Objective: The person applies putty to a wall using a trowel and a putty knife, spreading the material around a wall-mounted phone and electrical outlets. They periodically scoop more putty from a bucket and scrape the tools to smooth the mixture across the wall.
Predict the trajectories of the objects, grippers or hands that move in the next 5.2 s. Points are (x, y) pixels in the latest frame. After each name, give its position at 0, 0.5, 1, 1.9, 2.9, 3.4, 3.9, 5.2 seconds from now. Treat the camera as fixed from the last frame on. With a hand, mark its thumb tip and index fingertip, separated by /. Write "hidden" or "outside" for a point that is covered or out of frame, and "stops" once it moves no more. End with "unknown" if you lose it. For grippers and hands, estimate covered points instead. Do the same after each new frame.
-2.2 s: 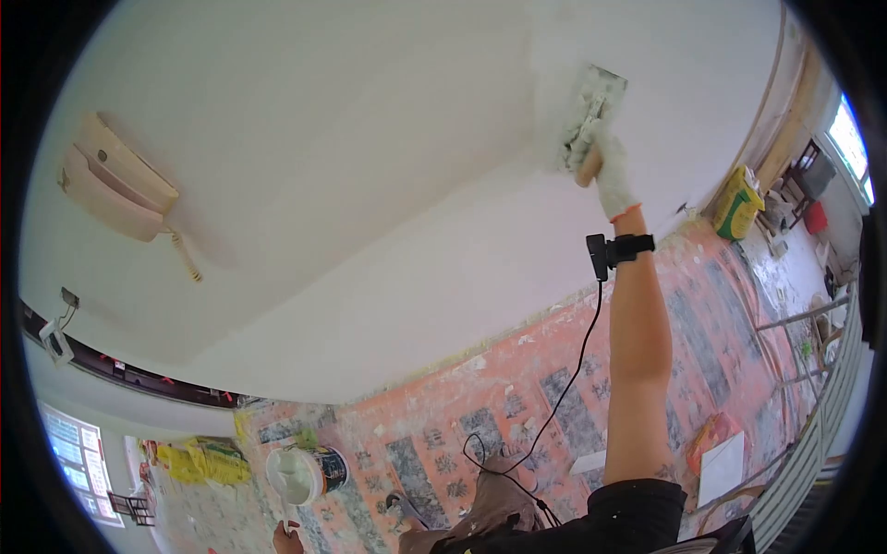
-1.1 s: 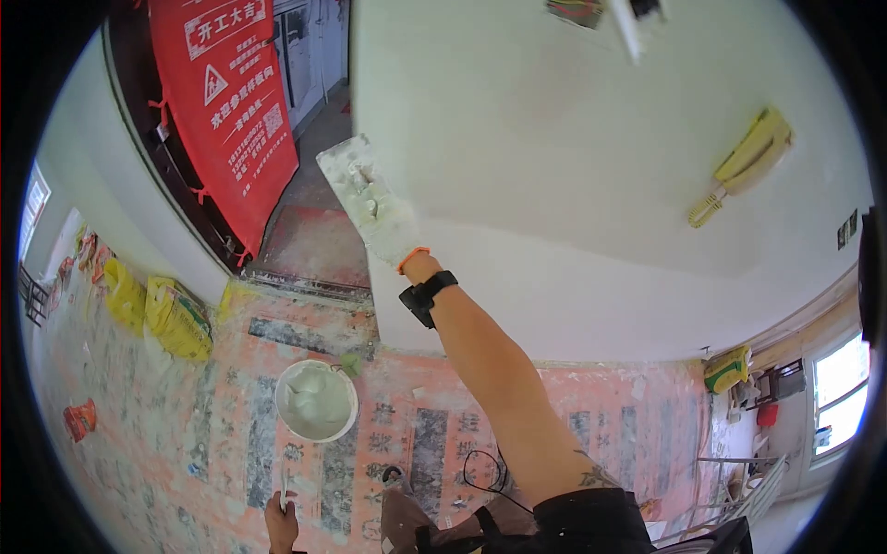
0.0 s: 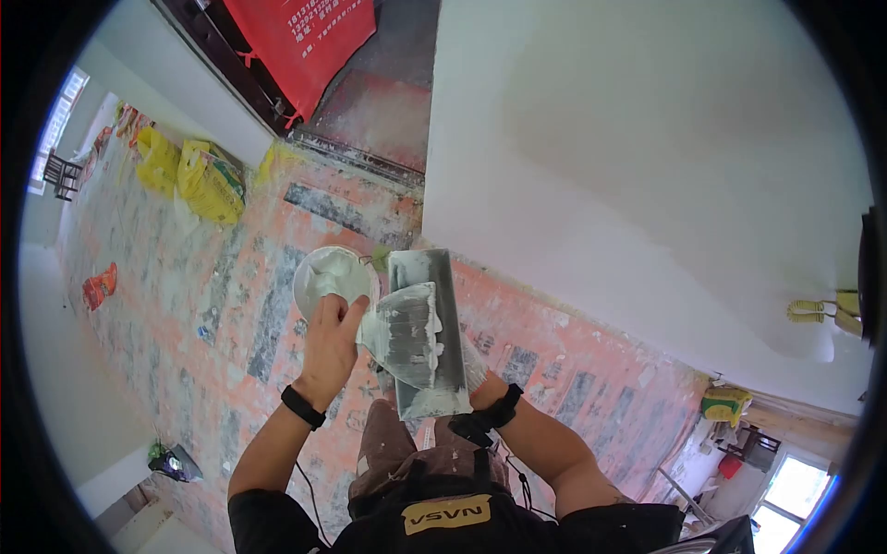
rectangular plastering trowel: (430, 332) (432, 319) (451, 357) (438, 355) (626, 375) (726, 370) (756, 362) (673, 284)
wide putty knife: (402, 332) (377, 328) (327, 290) (342, 273) (549, 326) (559, 281) (562, 283) (542, 285)
left hand: (350, 332)/(366, 304) (354, 359)/(355, 342) (312, 309)/(310, 301) (333, 295)/(325, 293) (512, 319)/(539, 307) (539, 273)/(572, 265) (547, 274)/(576, 263) (512, 260)/(543, 253)
right hand: (432, 316)/(408, 313) (415, 310)/(417, 294) (459, 355)/(462, 349) (444, 352)/(446, 347) (642, 368)/(637, 363) (732, 383)/(724, 380) (764, 380)/(753, 372) (653, 282)/(668, 276)

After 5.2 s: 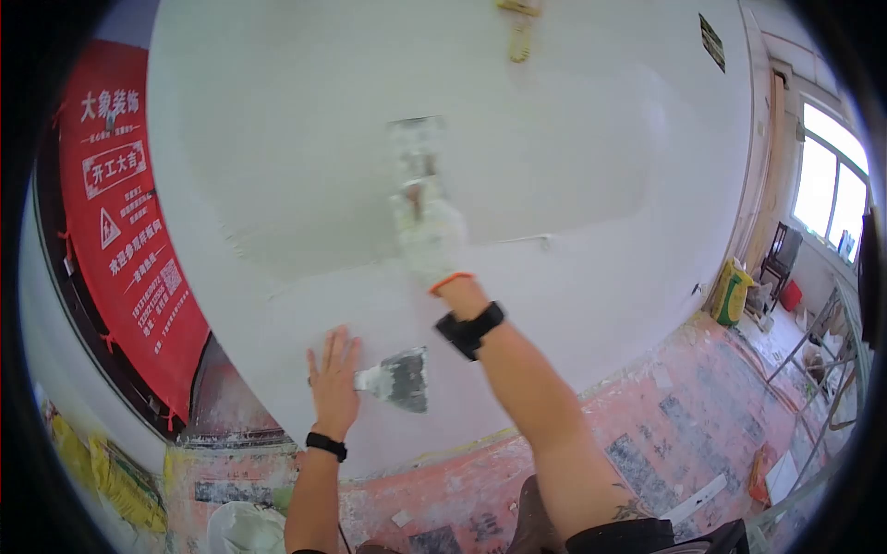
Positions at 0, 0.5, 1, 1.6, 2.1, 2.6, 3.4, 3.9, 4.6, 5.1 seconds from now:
rectangular plastering trowel: (420, 180) (657, 188) (631, 176) (218, 260) (573, 245) (626, 264) (450, 256) (234, 326) (634, 231) (642, 226)
wide putty knife: (396, 379) (390, 375) (394, 375) (377, 384) (401, 375) (385, 371) (407, 405) (406, 411) (395, 413) (386, 410)
left hand: (344, 380)/(357, 341) (361, 385)/(370, 338) (362, 390)/(370, 338) (353, 387)/(356, 354) (352, 385)/(363, 341) (359, 391)/(367, 341) (361, 410)/(370, 368) (363, 422)/(358, 394) (365, 428)/(370, 387) (362, 434)/(363, 392)
right hand: (401, 200)/(414, 187) (656, 185)/(652, 182) (652, 164)/(638, 181) (206, 245)/(222, 276) (615, 237)/(584, 241) (639, 264)/(627, 265) (457, 258)/(452, 283) (230, 336)/(246, 337) (630, 235)/(628, 240) (665, 218)/(652, 233)

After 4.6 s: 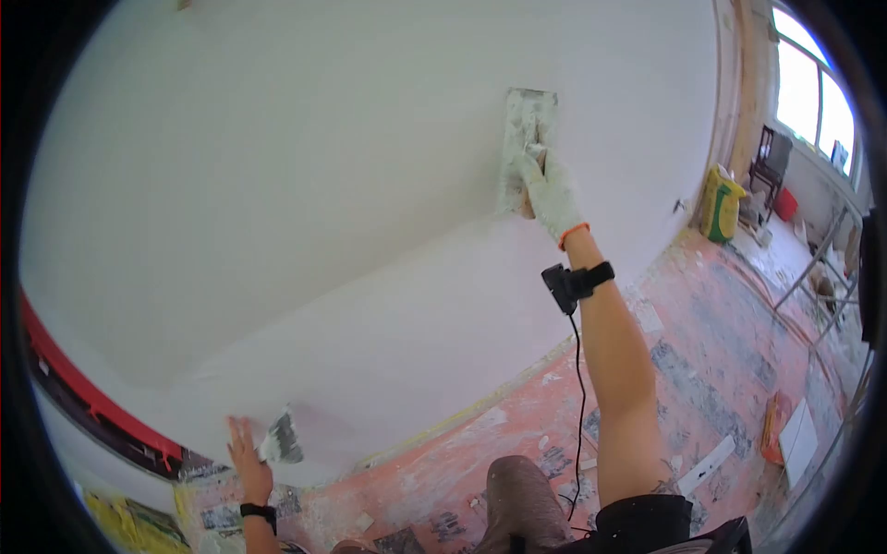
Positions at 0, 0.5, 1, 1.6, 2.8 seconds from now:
rectangular plastering trowel: (528, 151) (545, 139) (132, 333) (152, 428) (548, 220)
wide putty knife: (280, 439) (274, 436) (258, 460) (211, 501) (288, 449)
left hand: (256, 458)/(244, 419) (256, 464)/(242, 424) (254, 487)/(247, 464) (236, 540)/(235, 540) (292, 477)/(284, 470)
right hand: (519, 159)/(525, 167) (583, 119)/(564, 147) (125, 328)/(146, 348) (152, 437)/(148, 421) (572, 207)/(560, 226)

